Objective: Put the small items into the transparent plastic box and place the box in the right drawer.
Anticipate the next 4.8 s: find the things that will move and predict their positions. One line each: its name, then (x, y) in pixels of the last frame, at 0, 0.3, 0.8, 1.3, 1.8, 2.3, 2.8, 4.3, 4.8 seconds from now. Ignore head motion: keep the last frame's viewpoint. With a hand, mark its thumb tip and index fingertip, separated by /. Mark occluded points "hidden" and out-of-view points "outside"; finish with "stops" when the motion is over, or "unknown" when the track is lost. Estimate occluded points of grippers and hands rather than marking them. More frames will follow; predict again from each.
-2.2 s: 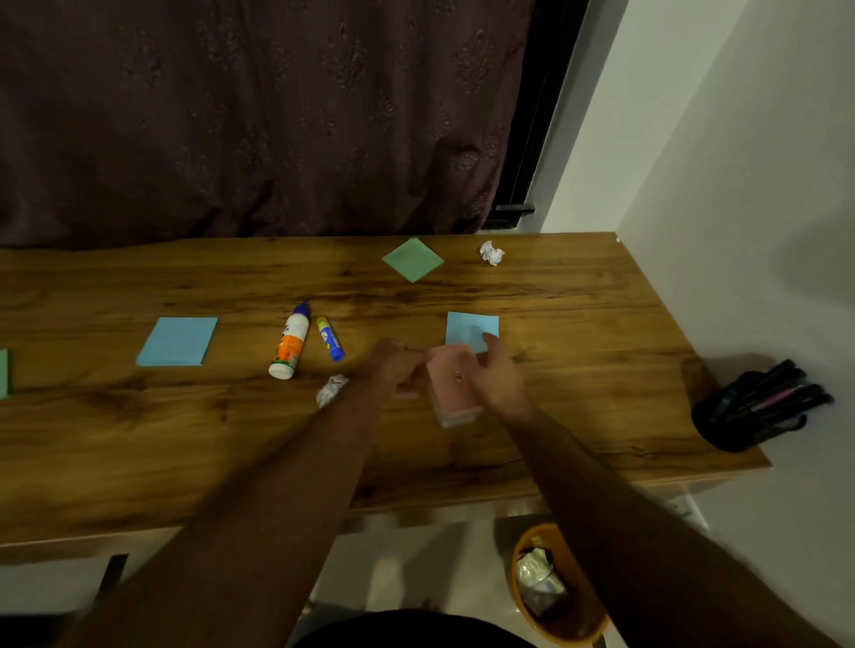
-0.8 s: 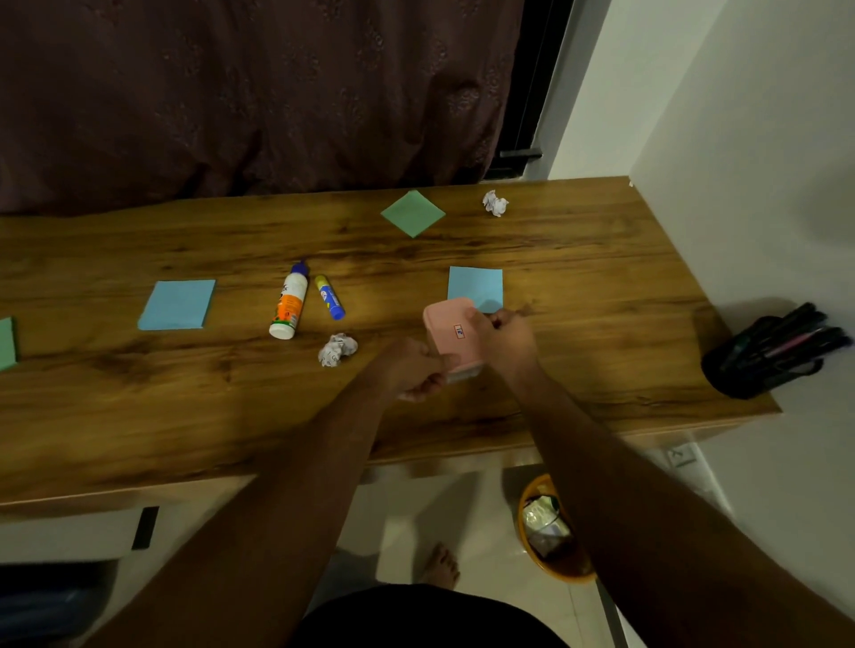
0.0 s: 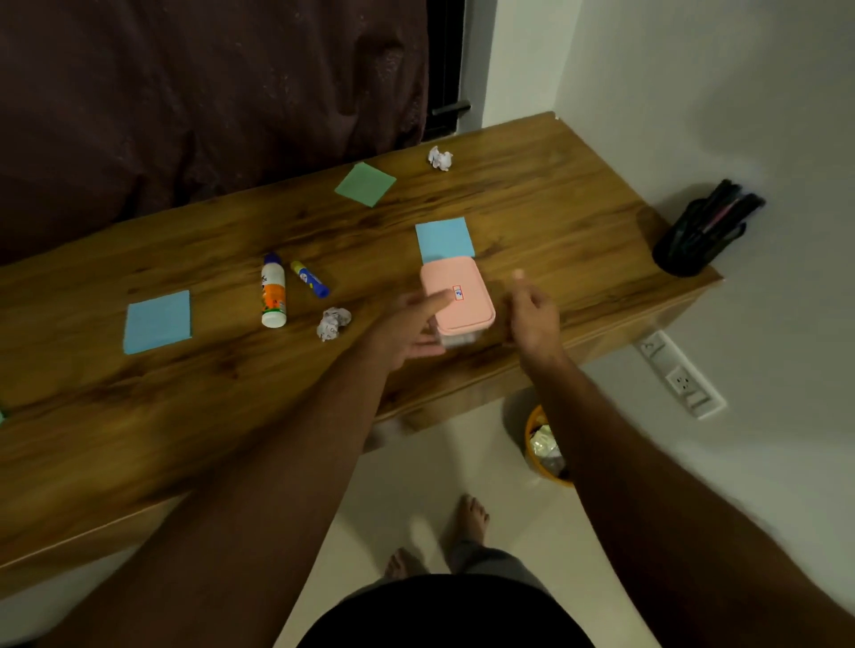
small plastic box with pink lid: (457, 298) (451, 316) (467, 319) (497, 331) (537, 358) (580, 393) (604, 420) (623, 426) (623, 426)
wooden drawer with books: (501, 381) (501, 381) (522, 373) (537, 373) (566, 395) (557, 416) (533, 430) (555, 439) (552, 427)
left hand: (456, 295)/(439, 300) (450, 313)/(437, 315) (455, 318)/(444, 320) (480, 329)/(465, 331) (517, 354)/(498, 352) (558, 384)/(535, 379) (583, 411)/(565, 408) (635, 499)/(607, 471) (570, 467)/(567, 451)
right hand: (515, 273)/(503, 307) (545, 377)/(528, 395) (554, 355)/(513, 376) (567, 368)/(521, 387) (626, 388)/(643, 383) (577, 433)/(581, 431) (612, 416)/(610, 413) (631, 473)/(631, 453) (610, 443)/(602, 413)

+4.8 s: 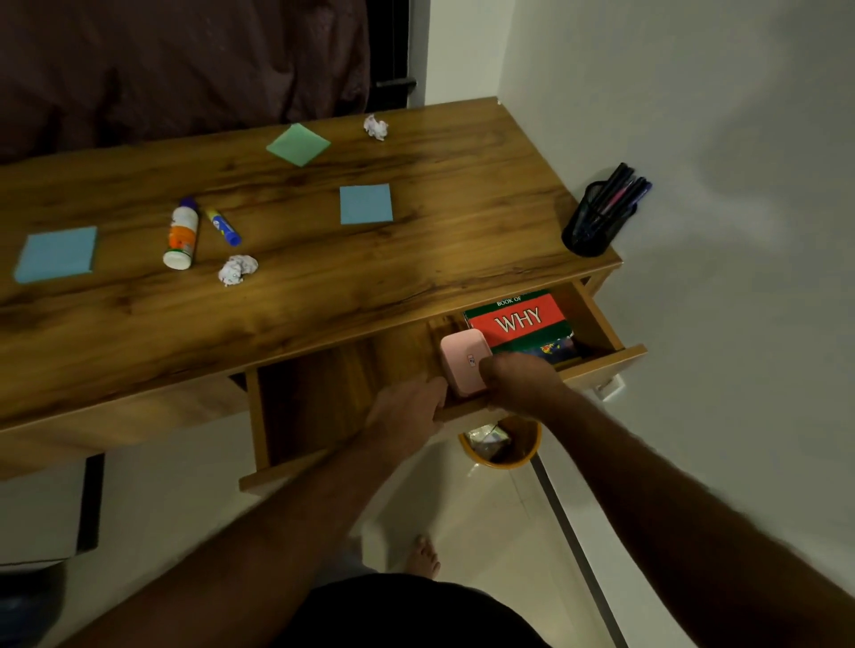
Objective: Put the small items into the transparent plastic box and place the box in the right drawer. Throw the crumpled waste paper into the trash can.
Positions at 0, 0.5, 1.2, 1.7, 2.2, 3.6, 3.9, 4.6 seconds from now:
wooden drawer with books: (427, 378) (425, 346) (391, 324) stops
crumpled white paper ball: (375, 127) (375, 127) (375, 127) (375, 127) (375, 127) (370, 124) (371, 134) (189, 134)
left hand: (442, 418)/(440, 403) (397, 352)/(397, 300) (383, 304)/(361, 270) (208, 265)/(208, 249) (201, 231)/(212, 230) (273, 108)/(285, 122) (269, 112)/(279, 125) (99, 120)/(119, 131)
right hand: (488, 401)/(487, 374) (465, 328)/(450, 291) (405, 302)/(393, 267) (242, 258)/(247, 232) (224, 255)/(241, 256) (383, 134)/(368, 105) (374, 129)/(369, 124) (159, 112)/(166, 121)

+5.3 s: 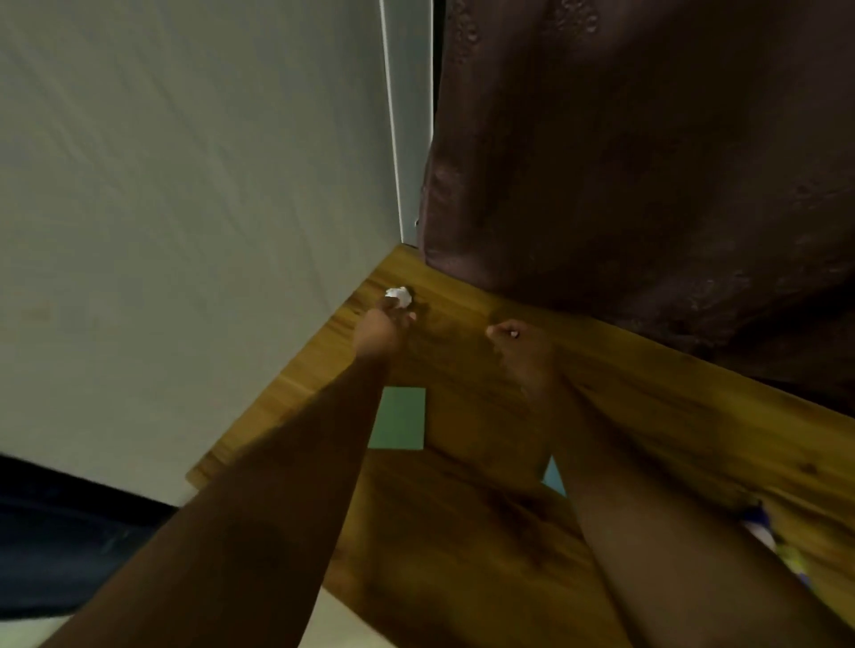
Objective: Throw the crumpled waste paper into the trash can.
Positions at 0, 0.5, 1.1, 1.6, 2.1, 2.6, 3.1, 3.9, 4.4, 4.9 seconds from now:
crumpled white paper ball: (513, 334) (504, 355) (704, 492) outside outside hidden outside outside outside outside
crumpled white paper ball: (398, 297) (404, 296) (566, 361) outside outside outside outside outside outside outside
left hand: (413, 312)/(400, 303) (415, 301)/(400, 273) (579, 379)/(579, 361) outside outside unknown
right hand: (487, 329)/(487, 338) (482, 355)/(481, 352) (593, 355)/(582, 374) outside outside unknown

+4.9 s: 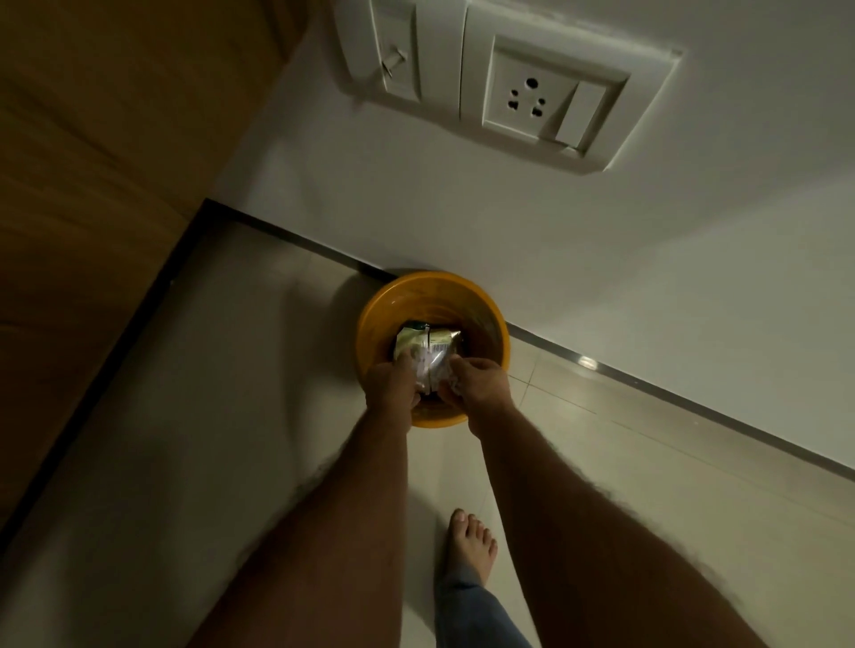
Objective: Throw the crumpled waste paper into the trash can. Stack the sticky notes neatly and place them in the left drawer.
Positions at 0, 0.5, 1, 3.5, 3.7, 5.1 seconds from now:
left hand: (408, 348)/(406, 358) (415, 353)/(409, 362) (434, 329)/(443, 355) unknown
right hand: (455, 358)/(451, 364) (479, 336)/(483, 360) (470, 315)/(459, 358) unknown

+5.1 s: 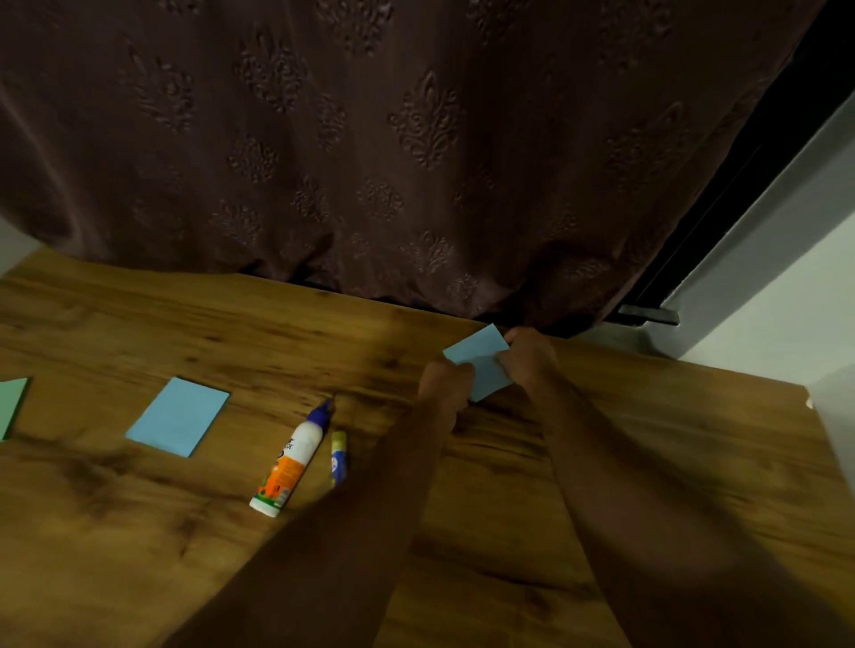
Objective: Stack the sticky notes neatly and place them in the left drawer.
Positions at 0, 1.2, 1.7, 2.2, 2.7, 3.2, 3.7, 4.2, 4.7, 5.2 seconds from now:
blue sticky note pad: (480, 361) (296, 357) (174, 396) (188, 415) (58, 388) outside outside (98, 420) (134, 512) (112, 531)
left hand: (467, 369)/(454, 369) (270, 372)/(267, 355) (134, 397)/(143, 383) (151, 412)/(157, 404) (12, 392)/(24, 378) outside outside (61, 417)/(81, 401) (110, 522)/(129, 482) (80, 547)/(111, 492)
right hand: (499, 350)/(508, 341) (313, 350)/(318, 332) (190, 404)/(214, 391) (203, 416)/(228, 409) (64, 389)/(101, 377) outside/(8, 401) outside/(21, 400) (105, 419)/(143, 399) (143, 517)/(182, 479) (133, 584)/(124, 588)

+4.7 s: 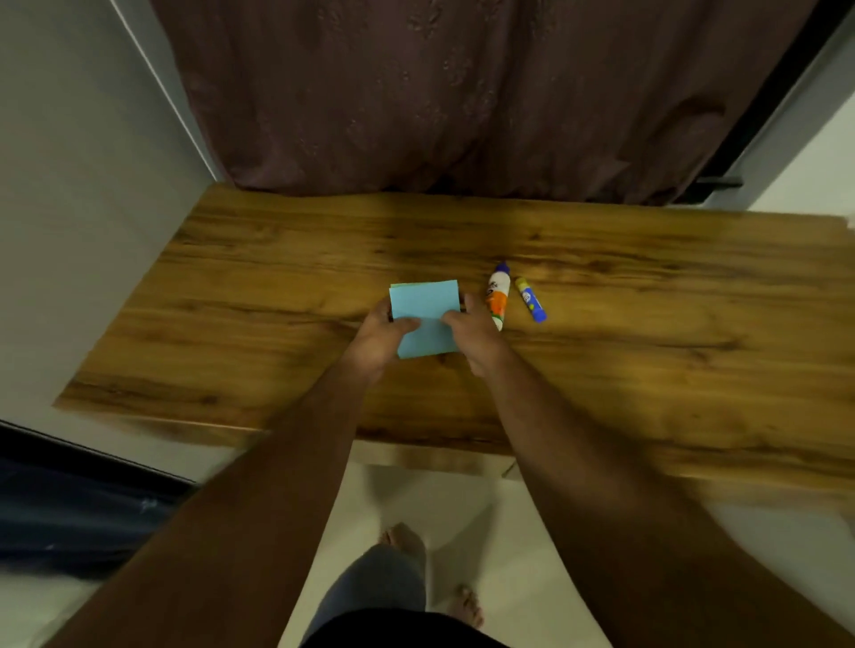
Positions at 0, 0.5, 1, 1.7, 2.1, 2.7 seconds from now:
blue sticky note pad: (426, 318) (406, 339) (384, 369) (381, 383) (370, 422) (333, 488)
wide wooden drawer: (314, 448) (314, 448) (314, 448) (343, 447) (311, 473) (264, 497)
left hand: (419, 321)/(410, 305) (398, 342)/(387, 321) (375, 372)/(378, 351) (371, 386)/(372, 361) (357, 425)/(363, 400) (324, 494)/(325, 457)
right hand: (444, 312)/(450, 296) (460, 344)/(457, 346) (411, 490)/(395, 503) (438, 461)/(408, 456) (441, 519)/(447, 535) (382, 542)/(393, 540)

